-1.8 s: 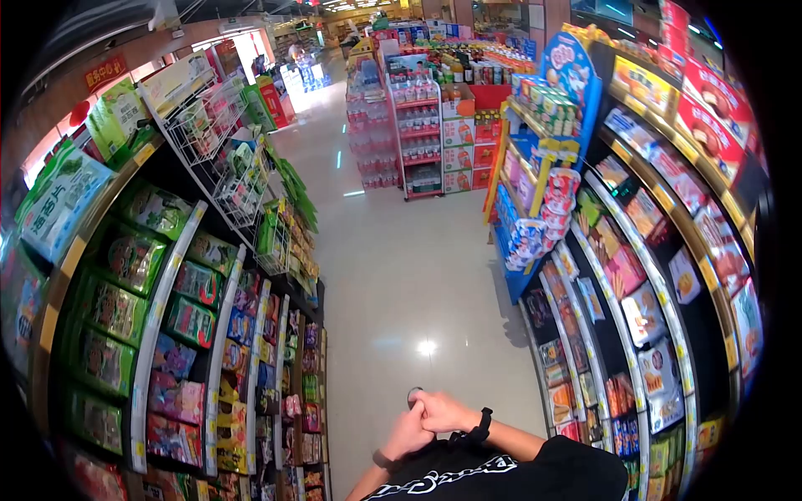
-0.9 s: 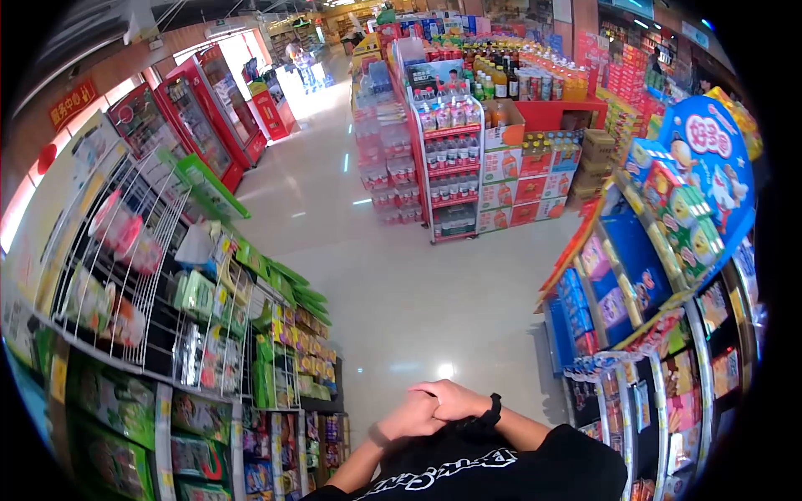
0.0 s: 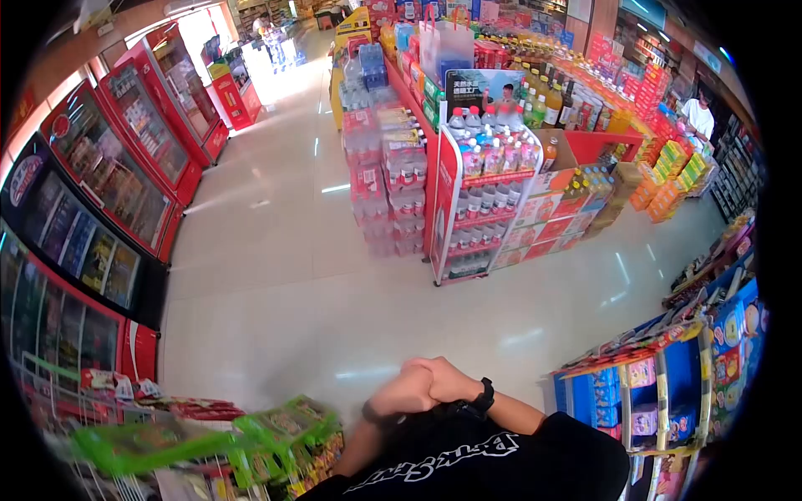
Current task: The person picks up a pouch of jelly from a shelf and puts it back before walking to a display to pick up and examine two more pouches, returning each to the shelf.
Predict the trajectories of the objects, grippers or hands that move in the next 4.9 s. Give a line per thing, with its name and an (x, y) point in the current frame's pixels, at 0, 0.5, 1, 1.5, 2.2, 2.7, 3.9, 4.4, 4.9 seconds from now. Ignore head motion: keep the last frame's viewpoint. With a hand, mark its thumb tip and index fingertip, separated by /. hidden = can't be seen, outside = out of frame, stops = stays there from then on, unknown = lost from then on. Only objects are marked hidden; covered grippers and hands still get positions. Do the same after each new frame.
yellow-green cartoon jelly pouch: hidden (402, 136) (402, 136) (402, 136) (399, 133) (397, 152) (551, 374) (558, 477) outside
left hand: (436, 400)/(435, 392) (401, 264)/(400, 256) (384, 169)/(383, 170) (382, 128)/(381, 132) (385, 133)/(388, 136) (380, 157)/(392, 159) (533, 360)/(542, 373) (559, 464)/(555, 478) outside
right hand: (421, 390)/(403, 370) (387, 259)/(367, 250) (371, 181)/(371, 177) (397, 135)/(409, 130) (412, 133)/(414, 133) (412, 145)/(418, 145) (558, 382)/(555, 377) (555, 489)/(554, 481) outside

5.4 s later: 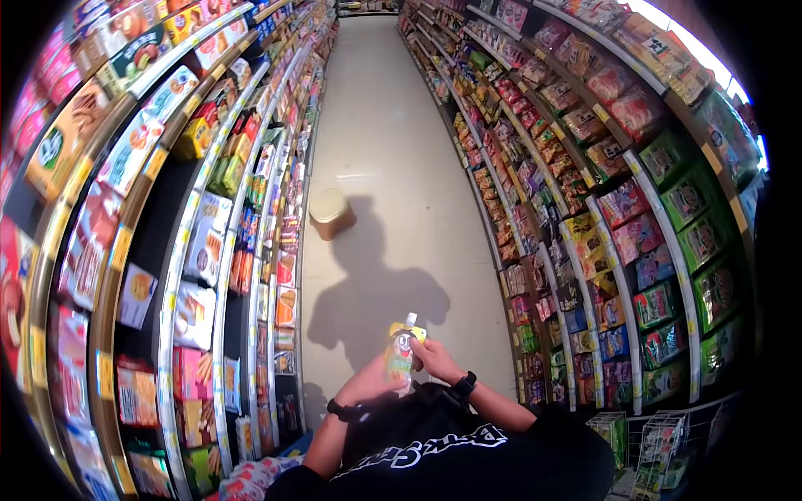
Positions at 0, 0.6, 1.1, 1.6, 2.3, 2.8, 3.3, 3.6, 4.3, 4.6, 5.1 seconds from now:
yellow-green cartoon jelly pouch: (402, 352) (419, 175) (391, 110) (391, 61) (387, 28) (398, 17) (420, 12) (426, 11) outside hidden hidden
left hand: (408, 381)/(410, 353) (427, 190)/(424, 179) (394, 118)/(392, 115) (386, 65)/(388, 65) (388, 31)/(388, 31) (398, 20)/(399, 19) (418, 16)/(419, 17) (423, 14)/(424, 15) (448, 1)/outside (462, 6)/(464, 6) (466, 9)/(469, 11)
right hand: (413, 339)/(410, 355) (423, 178)/(418, 191) (394, 112)/(398, 126) (400, 67)/(393, 73) (389, 34)/(387, 39) (395, 23)/(396, 25) (417, 15)/(417, 17) (423, 15)/(424, 16) (451, 1)/(453, 2) (468, 9)/(470, 10) (471, 13)/(474, 14)

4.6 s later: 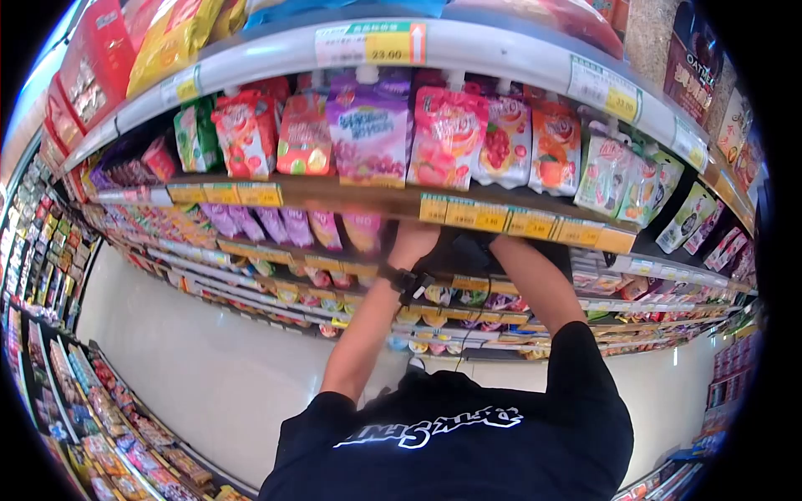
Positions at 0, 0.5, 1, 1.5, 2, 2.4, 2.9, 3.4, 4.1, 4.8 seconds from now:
left hand: (439, 214)/(437, 203) (433, 203)/(432, 196) (511, 255)/(506, 233) (579, 439)/(574, 441) (645, 415)/(639, 418) (689, 421)/(686, 416) (708, 425)/(705, 421) (723, 395)/(722, 396) unknown
right hand: (445, 201)/(445, 193) (429, 195)/(433, 187) (476, 253)/(479, 238) (570, 438)/(576, 427) (649, 414)/(654, 401) (691, 408)/(694, 402) (704, 418)/(705, 415) (724, 393)/(725, 390) unknown

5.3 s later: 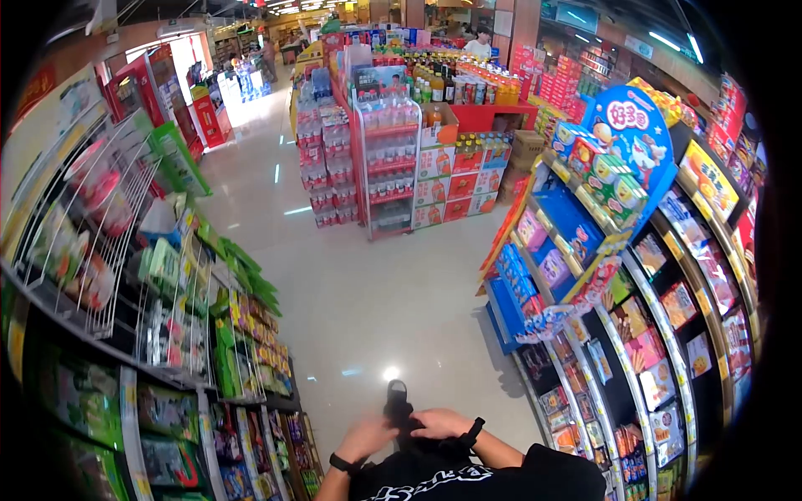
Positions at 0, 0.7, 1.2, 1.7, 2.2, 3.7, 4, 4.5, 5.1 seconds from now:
yellow cartoon jelly pouch: hidden hidden hidden (331, 111) (331, 111) (331, 111) (332, 110) (325, 107) (302, 124)
left hand: (398, 432)/(387, 423) (349, 256)/(346, 255) (331, 148)/(331, 147) (292, 157)/(290, 161) (264, 159)/(262, 163) (293, 106)/(298, 107) (295, 112)/(299, 113) (309, 103)/(312, 108) (289, 122)/(296, 123)
right hand: (413, 435)/(414, 421) (341, 257)/(342, 257) (327, 181)/(328, 179) (298, 151)/(298, 151) (278, 129)/(280, 128) (321, 103)/(326, 105) (327, 107)/(330, 108) (319, 103)/(325, 104) (297, 118)/(301, 121)

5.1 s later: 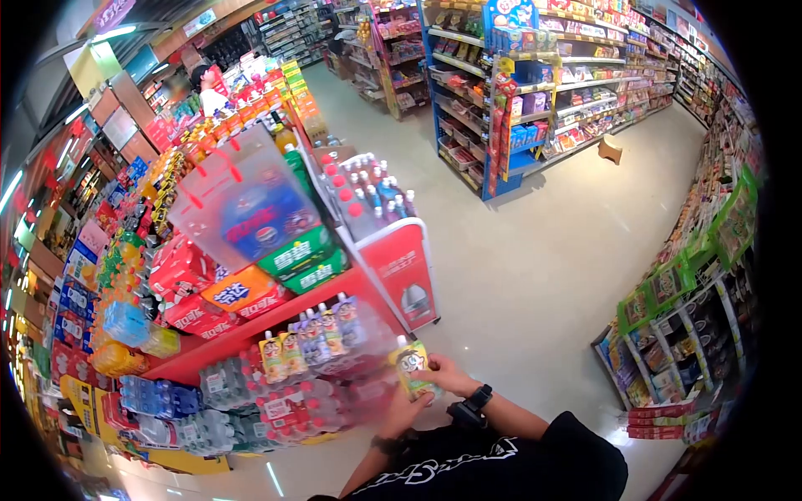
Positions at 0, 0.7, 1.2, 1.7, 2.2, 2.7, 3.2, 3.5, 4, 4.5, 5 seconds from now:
yellow cartoon jelly pouch: (412, 368) (542, 301) (556, 212) (589, 163) (602, 137) (620, 116) (643, 122) (648, 114) (655, 102) (670, 112) (677, 110)
left hand: (431, 394)/(424, 377) (544, 321)/(535, 307) (556, 223)/(546, 218) (593, 168)/(584, 165) (607, 137)/(600, 136) (617, 113)/(615, 111) (641, 117)/(639, 118) (647, 111)/(646, 112) (653, 97)/(654, 100) (646, 126)/(645, 129) (658, 128)/(657, 131)
right hand: (413, 376)/(414, 368) (547, 296)/(544, 293) (560, 205)/(559, 206) (592, 158)/(592, 161) (604, 131)/(606, 135) (621, 112)/(621, 116) (645, 118)/(644, 121) (650, 109)/(649, 112) (654, 98)/(654, 100) (670, 107)/(671, 109) (677, 105)/(677, 107)

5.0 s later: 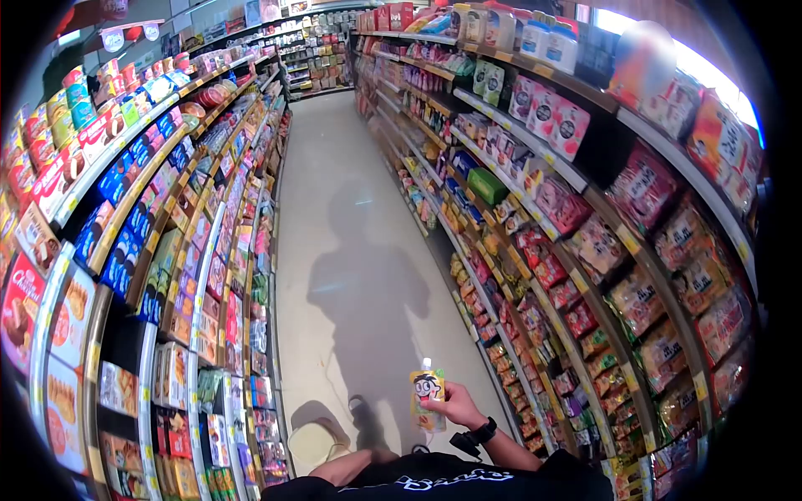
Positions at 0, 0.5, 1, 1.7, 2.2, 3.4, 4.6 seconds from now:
yellow cartoon jelly pouch: (427, 397) (352, 273) (348, 186) (354, 140) (359, 125) (424, 81) hidden
left hand: (400, 463)/(402, 463) (350, 372)/(350, 376) (337, 209)/(342, 214) (348, 207)/(348, 214) (346, 183)/(345, 187) (417, 84)/(422, 82) (441, 94)/(446, 93)
right hand: (423, 404)/(424, 395) (345, 276)/(349, 273) (344, 186)/(348, 186) (350, 140)/(354, 141) (356, 124)/(359, 127) (422, 81)/(427, 82) (448, 85)/(453, 85)

